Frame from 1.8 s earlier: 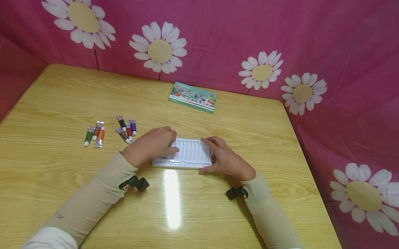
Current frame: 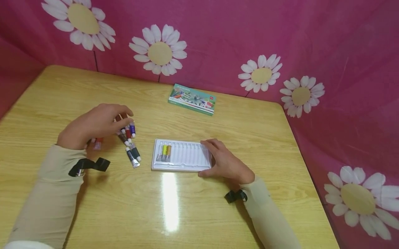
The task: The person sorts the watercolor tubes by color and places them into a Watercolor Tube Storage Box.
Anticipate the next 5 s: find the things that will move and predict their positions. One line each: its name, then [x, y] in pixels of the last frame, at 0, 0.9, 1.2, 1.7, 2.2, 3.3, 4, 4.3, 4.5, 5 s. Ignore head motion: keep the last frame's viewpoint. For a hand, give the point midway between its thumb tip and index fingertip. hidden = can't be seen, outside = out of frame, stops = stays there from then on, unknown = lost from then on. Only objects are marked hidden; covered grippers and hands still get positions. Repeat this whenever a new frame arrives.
orange watercolor tube: [99, 142] [99, 142] [99, 142] [99, 142] [99, 142] [99, 141] [105, 141] [108, 137] [111, 135] [124, 132]
left hand: [138, 120] [135, 119] [132, 118] [129, 120] [125, 120] [112, 136] [119, 137] [124, 133] [128, 130] [139, 128]

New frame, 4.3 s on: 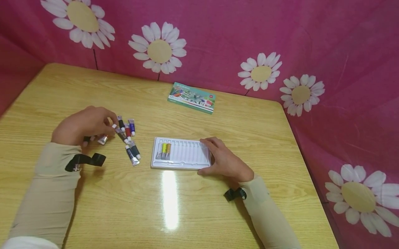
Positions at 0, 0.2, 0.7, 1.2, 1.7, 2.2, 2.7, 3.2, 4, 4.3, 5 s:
orange watercolor tube: [108, 135] [111, 133] [124, 129] [133, 132] [141, 133] [147, 133] [155, 134] [164, 139] [174, 147] stops
left hand: [124, 131] [128, 128] [139, 126] [146, 128] [153, 128] [158, 129] [164, 129] [173, 134] [183, 141] [183, 142] [180, 144]

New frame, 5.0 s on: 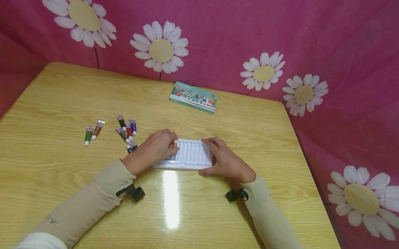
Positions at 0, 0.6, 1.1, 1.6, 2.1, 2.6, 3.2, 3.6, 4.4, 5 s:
left hand: [181, 144] [180, 146] [181, 147] [182, 148] [179, 149] [182, 151] stops

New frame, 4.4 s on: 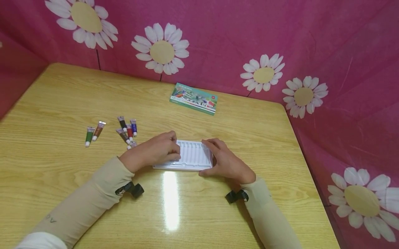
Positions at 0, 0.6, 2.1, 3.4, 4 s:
red watercolor tube: [130, 132] [130, 132] [131, 133] [135, 134] [145, 128]
left hand: [184, 157] [182, 154] [140, 137] [145, 137] [157, 129]

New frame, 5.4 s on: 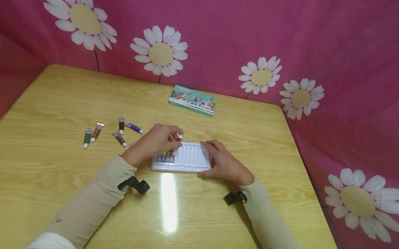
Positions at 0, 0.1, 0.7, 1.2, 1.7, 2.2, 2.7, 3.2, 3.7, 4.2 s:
red watercolor tube: [176, 145] [178, 144] [178, 149] [179, 150] [177, 152] stops
left hand: [186, 138] [186, 138] [186, 142] [187, 144] [183, 149] [184, 148] [183, 151] [184, 151] [183, 149] [171, 134]

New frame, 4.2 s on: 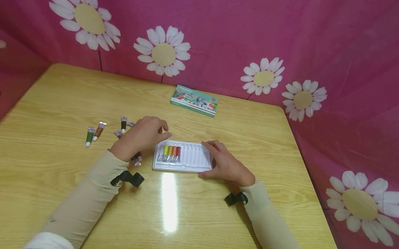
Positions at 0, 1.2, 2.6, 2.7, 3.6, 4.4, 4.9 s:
violet-blue watercolor tube: [132, 124] [132, 124] [132, 124] [132, 124] [138, 129] [142, 132] [148, 135]
left hand: [173, 134] [139, 115] [115, 113] [118, 113] [147, 128] [152, 133] [158, 135]

